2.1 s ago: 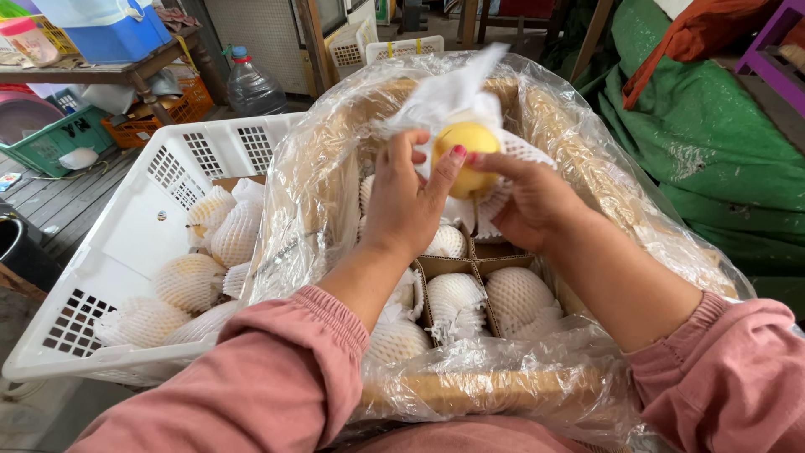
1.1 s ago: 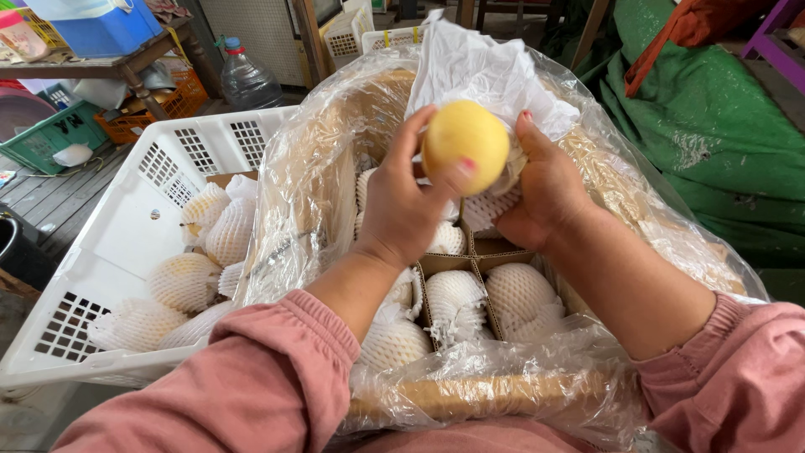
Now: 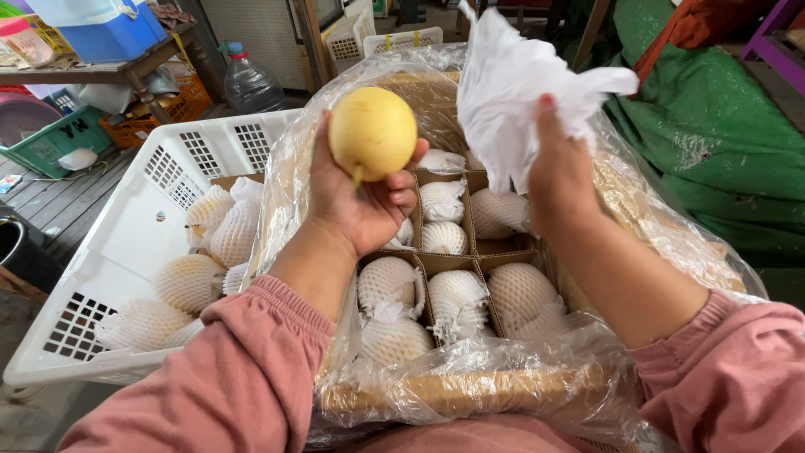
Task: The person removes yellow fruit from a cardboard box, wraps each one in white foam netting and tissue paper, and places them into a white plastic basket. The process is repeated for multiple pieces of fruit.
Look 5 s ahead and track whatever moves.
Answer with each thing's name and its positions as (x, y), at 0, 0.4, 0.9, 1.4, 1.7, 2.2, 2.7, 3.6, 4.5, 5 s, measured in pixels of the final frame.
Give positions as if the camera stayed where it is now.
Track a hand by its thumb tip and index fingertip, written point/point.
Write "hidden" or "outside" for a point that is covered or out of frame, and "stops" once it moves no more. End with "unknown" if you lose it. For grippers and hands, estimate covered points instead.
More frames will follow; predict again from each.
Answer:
yellow pear with a brown scratch: (372, 133) (376, 135) (389, 139) (459, 154) (471, 142) (501, 156) (491, 214) (485, 222) (485, 215) (486, 215)
white tissue paper: (518, 101) (488, 113) (488, 115) (485, 140) (473, 192) (541, 175) (523, 227) (529, 218) (523, 214) (524, 212)
white foam net sleeve: (525, 170) (549, 144) (547, 140) hidden hidden hidden hidden hidden hidden hidden
left hand: (322, 112)/(401, 126) (371, 134)/(425, 142) (334, 113)/(414, 135) (435, 178)/(431, 131) (458, 158)/(448, 113) (508, 203)/(497, 145) (498, 263)/(490, 225) (485, 266)/(475, 221) (493, 262)/(454, 212) (492, 262)/(451, 219)
right hand: (550, 96)/(541, 124) (514, 112)/(508, 132) (510, 115)/(489, 131) (475, 132)/(458, 161) (518, 101)/(440, 130) (552, 144)/(480, 141) (539, 206)/(483, 197) (525, 208)/(481, 207) (542, 203)/(480, 200) (542, 202)/(478, 199)

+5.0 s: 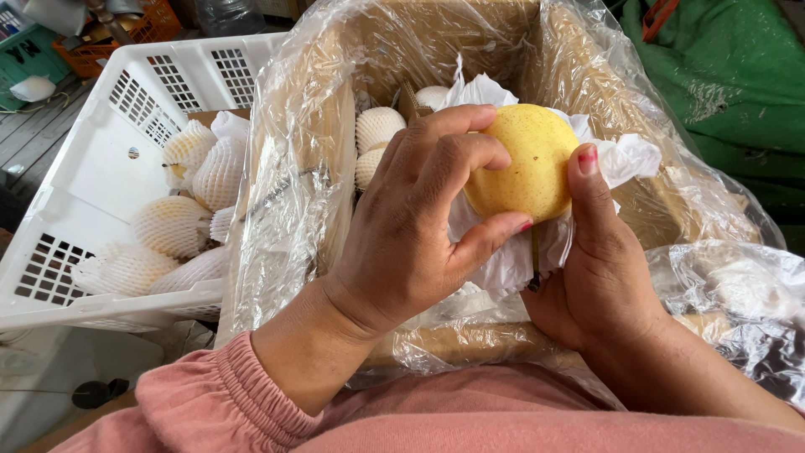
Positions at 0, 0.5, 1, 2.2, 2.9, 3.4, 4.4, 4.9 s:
yellow pear with a brown scratch: (523, 164) (520, 164) (519, 166) (520, 167) (515, 176) (509, 173) (518, 169) (539, 178)
white tissue paper: (566, 164) (569, 162) (571, 152) (572, 155) (587, 136) (588, 130) (565, 132) (504, 117)
left hand: (528, 220)/(488, 166) (527, 230)/(543, 157) (527, 224)/(506, 175) (521, 224)/(509, 180) (521, 242)/(511, 126) (517, 236)/(525, 171) (539, 239)/(494, 114) (374, 123)/(377, 97)
right hand: (594, 151)/(508, 145) (589, 154)/(512, 144) (582, 153)/(507, 146) (581, 154)/(511, 147) (527, 202)/(523, 156) (521, 209)/(518, 252) (582, 167)/(524, 164) (598, 237)/(523, 176)

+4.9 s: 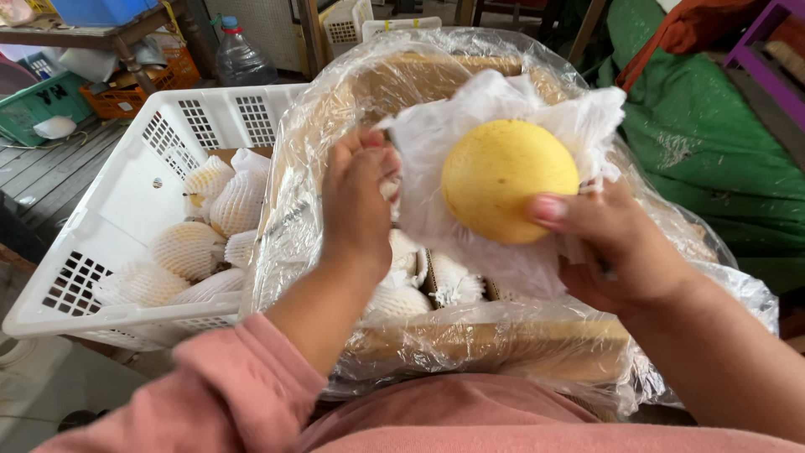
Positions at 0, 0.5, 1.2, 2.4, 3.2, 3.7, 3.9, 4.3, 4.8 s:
yellow pear with a brown scratch: (509, 180) (510, 209) (482, 172) (425, 185) (470, 191) (438, 204) (447, 200) (448, 204) (292, 214)
white tissue paper: (484, 138) (423, 235) (495, 117) hidden hidden hidden hidden hidden hidden
white foam net sleeve: hidden hidden hidden (425, 185) (470, 191) (438, 204) (447, 200) (448, 204) (296, 216)
left hand: (385, 145)/(385, 127) (436, 169)/(449, 154) (425, 104)/(448, 95) (421, 156)/(436, 148) (408, 163)/(431, 175) (430, 188)/(390, 159) (409, 168)/(388, 164) (415, 165)/(408, 173) (293, 231)/(249, 153)
right hand: (551, 216)/(500, 182) (594, 196)/(512, 201) (486, 204)/(479, 163) (440, 254)/(435, 160) (463, 254)/(498, 157) (455, 216)/(455, 179) (482, 193)/(460, 160) (476, 214)/(450, 161) (340, 233)/(306, 159)

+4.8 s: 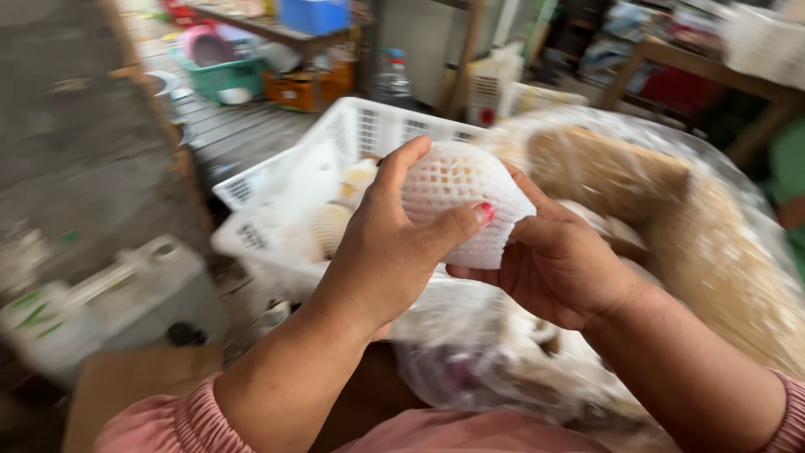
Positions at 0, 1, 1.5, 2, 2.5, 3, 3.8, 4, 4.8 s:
yellow pear with a brown scratch: (460, 201) outside hidden hidden hidden hidden hidden hidden hidden
white foam net sleeve: (463, 204) outside hidden hidden hidden hidden hidden hidden hidden
left hand: (481, 212)/(433, 146) outside unknown
right hand: (499, 225)/(470, 160) outside outside outside (186, 189)/(158, 172) (441, 131)/(415, 117) (598, 203)/(593, 172) (616, 212)/(615, 189) (566, 179)/(632, 88)

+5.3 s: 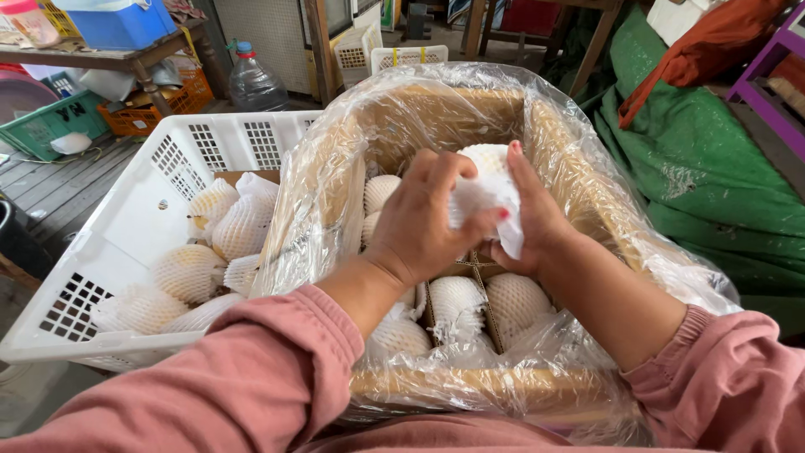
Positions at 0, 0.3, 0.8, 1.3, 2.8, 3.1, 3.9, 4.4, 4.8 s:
pale yellow pear with a dark stem: (484, 195) (486, 197) (469, 187) (456, 203) (417, 171) (402, 163) (468, 190) (468, 190) (477, 181)
white foam net sleeve: (484, 191) (486, 194) (469, 184) (441, 218) (462, 238) (470, 212) (474, 241) (481, 240) (484, 241)
white tissue paper: hidden hidden (465, 200) (458, 196) (432, 180) (410, 174) (445, 191) (462, 183) (435, 197)
left hand: (498, 215)/(465, 174) (489, 226)/(476, 166) (436, 176)/(436, 173) (420, 172)/(434, 176) (442, 197)/(392, 138) (429, 192)/(380, 134) (461, 209)/(448, 141) (455, 191)/(430, 182) (396, 158)/(395, 164)
right hand: (519, 146)/(469, 173) (518, 146)/(468, 164) (502, 152)/(459, 176) (447, 204)/(449, 175) (446, 204)/(431, 191) (444, 230)/(459, 194) (486, 151)/(442, 185) (477, 168)/(457, 195) (510, 145)/(456, 182)

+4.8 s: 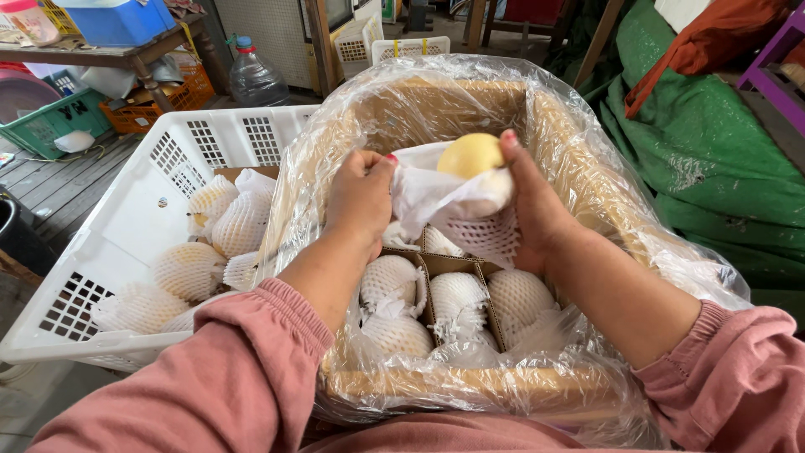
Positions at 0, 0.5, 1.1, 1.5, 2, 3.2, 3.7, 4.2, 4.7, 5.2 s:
pale yellow pear with a dark stem: (477, 174) (491, 164) (500, 165) (462, 197) (416, 173) (464, 202) (455, 192) (477, 207) (456, 185) (398, 164)
white foam net sleeve: (484, 235) (492, 226) (509, 240) (484, 256) (482, 266) (473, 266) (484, 250) (493, 255) (494, 239) (569, 185)
white tissue paper: (434, 191) (447, 160) (441, 202) (437, 227) (432, 258) (528, 200) (506, 186) (493, 155) (520, 160) (494, 177)
left hand: (393, 152)/(393, 158) (439, 189)/(416, 116) (471, 273)/(469, 269) (475, 230)/(464, 146) (390, 134)/(402, 123) (463, 198)/(438, 139) (442, 185)/(430, 171) (462, 252)/(456, 172) (480, 229)/(435, 146) (356, 140)/(422, 170)
right hand: (509, 136)/(455, 175) (531, 127)/(466, 158) (536, 138)/(466, 170) (485, 151)/(436, 189) (483, 195)/(440, 204) (512, 172)/(447, 183) (517, 187)/(472, 187) (522, 180)/(476, 177) (521, 185)/(487, 182) (528, 186)/(525, 186)

